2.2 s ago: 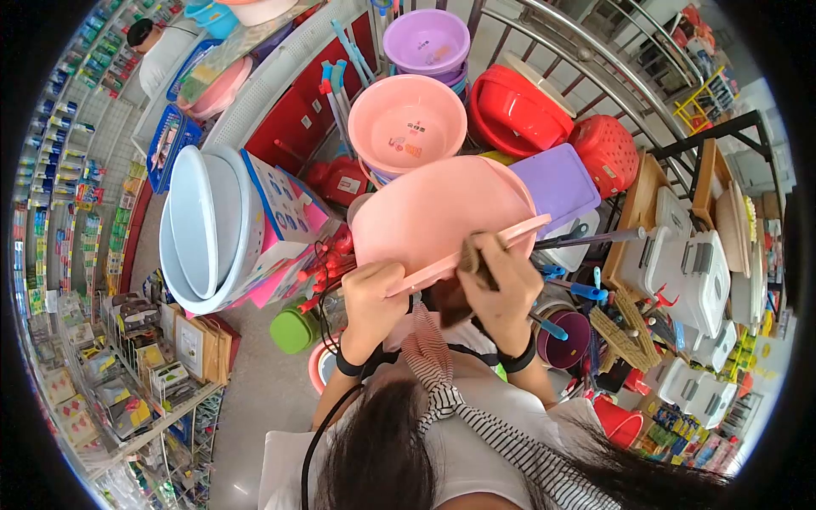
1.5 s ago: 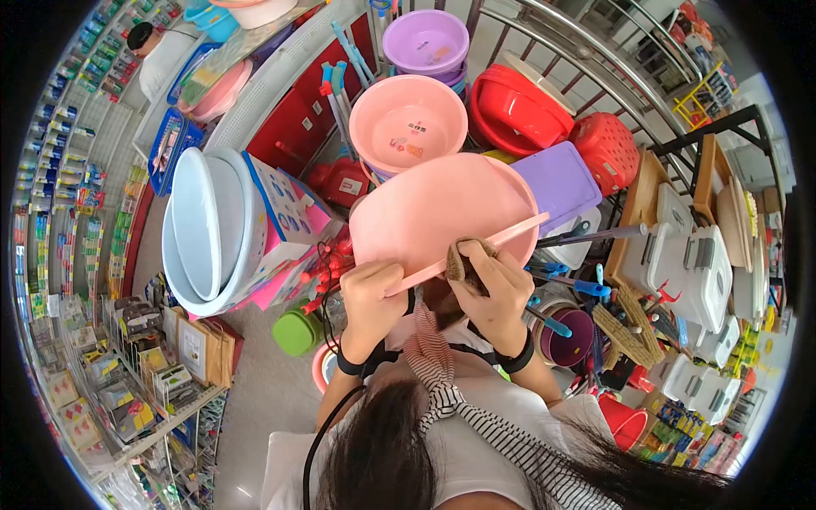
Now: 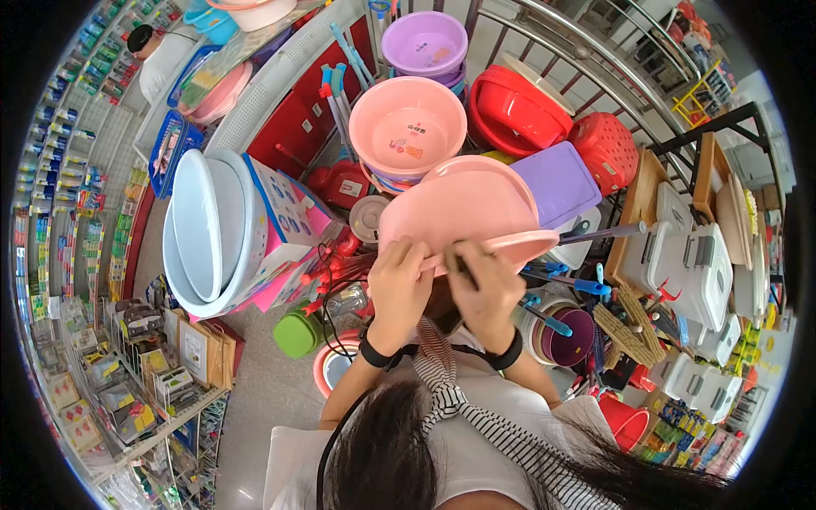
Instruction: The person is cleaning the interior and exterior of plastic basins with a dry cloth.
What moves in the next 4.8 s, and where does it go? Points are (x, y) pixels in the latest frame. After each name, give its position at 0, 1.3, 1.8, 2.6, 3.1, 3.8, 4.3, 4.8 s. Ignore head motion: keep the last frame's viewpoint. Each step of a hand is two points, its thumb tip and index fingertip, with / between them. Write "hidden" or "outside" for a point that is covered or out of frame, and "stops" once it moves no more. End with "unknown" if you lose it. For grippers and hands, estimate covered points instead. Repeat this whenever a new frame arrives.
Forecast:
large pink plastic basin: (462, 219) (436, 216) (429, 217) (432, 217) (425, 216) (428, 219) (438, 226) (434, 215)
brown cleaning cloth: (453, 283) (460, 264) (475, 261) (461, 270) (488, 266) (467, 274) (447, 283) (509, 251)
left hand: (420, 263)/(418, 259) (403, 271)/(397, 274) (394, 276)/(388, 279) (406, 265)/(405, 261) (404, 270)/(397, 274) (413, 273)/(404, 278) (424, 278)/(422, 275) (407, 276)/(398, 281)
right hand: (467, 250)/(470, 240) (461, 261)/(460, 240) (466, 263)/(471, 241) (463, 255)/(473, 233) (485, 257)/(488, 234) (462, 267)/(461, 248) (448, 278)/(444, 263) (496, 245)/(502, 230)

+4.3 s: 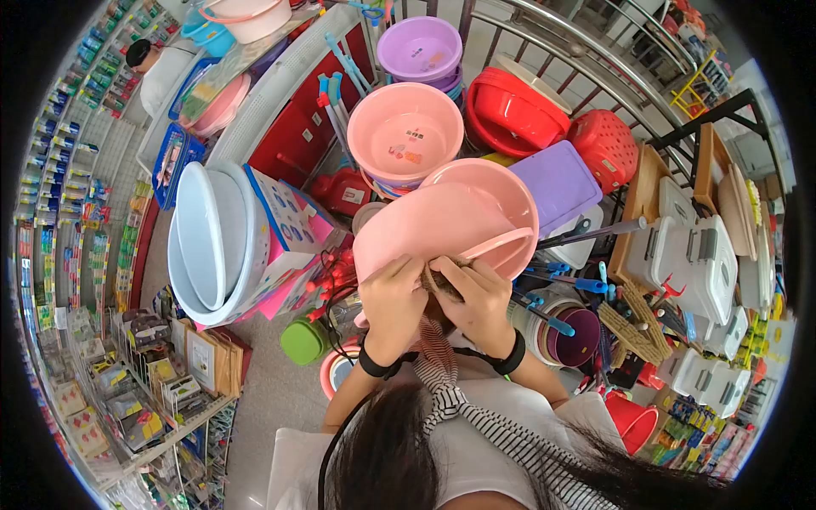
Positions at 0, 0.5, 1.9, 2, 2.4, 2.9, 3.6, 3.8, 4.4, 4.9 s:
large pink plastic basin: (431, 229) (426, 219) (416, 219) (413, 219) (424, 230) (419, 217) (433, 201) (452, 204) (434, 213) (420, 219)
brown cleaning cloth: (441, 286) (502, 252) (493, 265) (501, 273) (460, 269) (496, 246) (503, 238) (455, 266) (503, 248) (501, 253)
left hand: (419, 282)/(416, 278) (402, 280)/(392, 286) (379, 293)/(362, 305) (373, 298)/(356, 310) (398, 277)/(393, 281) (370, 285)/(362, 291) (400, 259)/(392, 264) (425, 264)/(418, 267) (385, 279)/(376, 287) (384, 278)/(374, 287)
right hand: (442, 281)/(437, 266) (489, 246)/(494, 231) (489, 256)/(485, 236) (515, 234)/(521, 210) (465, 261)/(465, 251) (481, 245)/(487, 226) (479, 240)/(484, 225) (458, 251)/(458, 239) (496, 237)/(508, 216) (489, 254)/(493, 236)

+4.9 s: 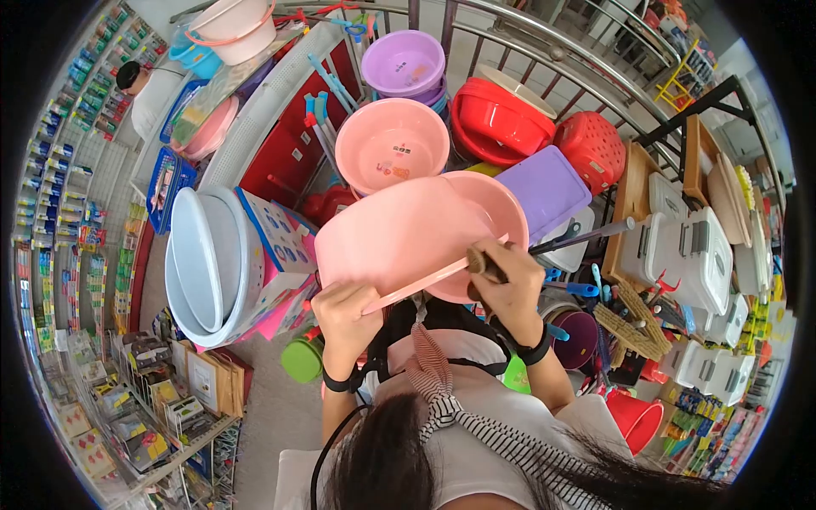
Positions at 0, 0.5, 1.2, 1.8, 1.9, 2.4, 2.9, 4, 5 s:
large pink plastic basin: (403, 238) (412, 240) (423, 233) (417, 233) (421, 228) (440, 217) (444, 203) (450, 263) (432, 263)
brown cleaning cloth: (485, 266) (459, 287) (470, 284) (497, 280) (492, 290) (532, 286) (533, 244) (479, 241) (433, 270)
left hand: (371, 298)/(362, 307) (376, 298)/(368, 306) (379, 303)/(366, 313) (341, 287)/(336, 286) (338, 282)/(329, 273) (349, 266)/(315, 234) (354, 270)/(349, 254) (371, 314)/(377, 301) (361, 308)/(367, 298)
right hand: (473, 268)/(475, 250) (462, 274)/(466, 253) (488, 259)/(497, 237) (507, 248)/(518, 240) (511, 255)/(524, 247) (557, 247)/(571, 230) (566, 219)/(589, 192) (439, 201)/(439, 183) (389, 303)/(388, 298)

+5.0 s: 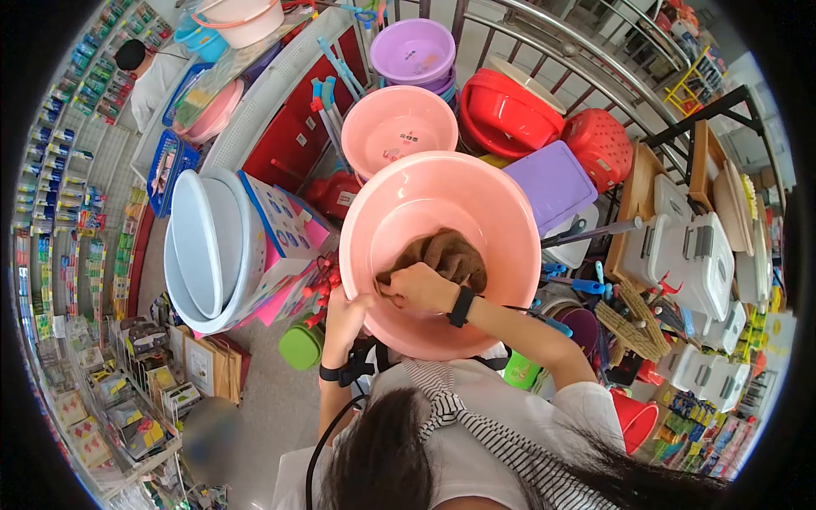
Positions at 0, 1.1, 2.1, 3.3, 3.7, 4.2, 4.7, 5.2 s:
large pink plastic basin: (440, 252) (454, 257) (456, 254) (456, 259) (461, 250) (450, 257) (453, 255) (464, 256)
brown cleaning cloth: (440, 260) (469, 316) (449, 272) (426, 259) (418, 260) (403, 248) (430, 230) (436, 240)
left hand: (366, 296)/(372, 286) (383, 295)/(388, 285) (384, 299)/(391, 287) (384, 303)/(390, 292) (385, 303)/(387, 297) (378, 306)/(381, 305) (380, 303)/(387, 292) (384, 301)/(390, 290)
right hand: (394, 293)/(392, 287) (444, 309)/(445, 304) (423, 232)/(425, 229) (406, 213)/(399, 218) (393, 218)/(387, 225) (406, 220)/(396, 227) (453, 188)/(438, 182) (416, 196)/(416, 192)

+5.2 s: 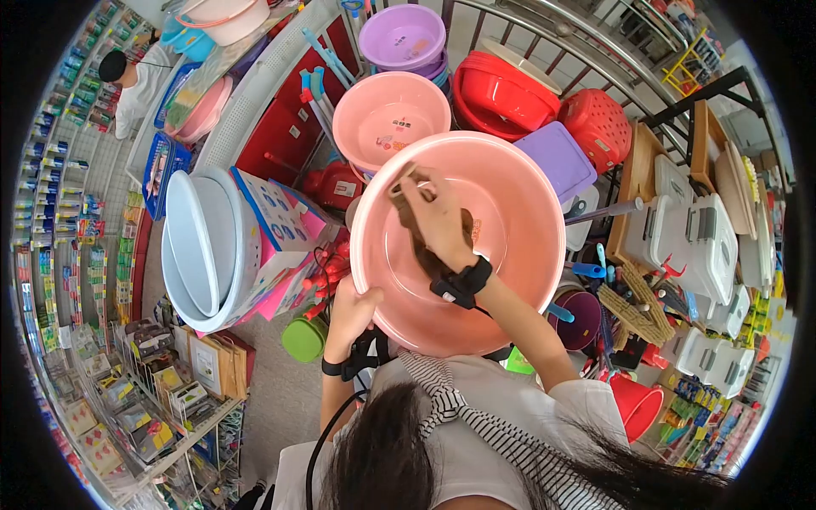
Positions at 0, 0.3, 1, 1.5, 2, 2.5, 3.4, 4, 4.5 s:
brown cleaning cloth: (427, 227) (431, 246) (432, 228) (441, 228) (442, 229) (476, 210) (465, 224) (465, 216) (462, 210)
left hand: (377, 292)/(383, 280) (378, 291)/(378, 287) (376, 295)/(381, 284) (378, 299)/(384, 287) (386, 290)/(389, 273) (392, 292)/(393, 273) (392, 288)/(394, 271) (393, 287)/(394, 265) (387, 290)/(388, 273)
right hand: (405, 183)/(404, 179) (369, 252)/(363, 242) (430, 170)/(431, 164) (443, 174)/(444, 165) (397, 211)/(401, 207) (449, 170)/(453, 167) (410, 215)/(408, 210) (406, 217)/(407, 212) (446, 167)/(447, 163)

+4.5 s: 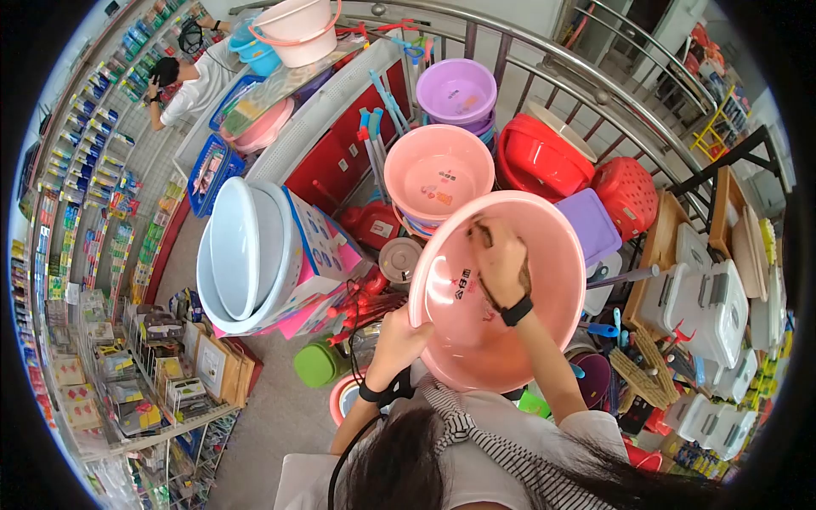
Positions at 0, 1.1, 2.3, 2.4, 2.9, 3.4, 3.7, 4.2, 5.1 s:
large pink plastic basin: (497, 291) (493, 292) (480, 288) (478, 289) (479, 296) (483, 292) (482, 291) (484, 290) (489, 288)
brown cleaning cloth: (497, 263) (493, 280) (485, 284) (483, 280) (495, 322) (478, 350) (478, 276) (482, 236) (502, 234)
right hand: (488, 223)/(490, 219) (458, 245)/(461, 245) (435, 279)/(430, 271) (447, 252)/(443, 246) (504, 283)/(505, 285) (468, 357)/(478, 346) (474, 282)/(483, 280) (490, 221)/(497, 228) (513, 217)/(515, 225)

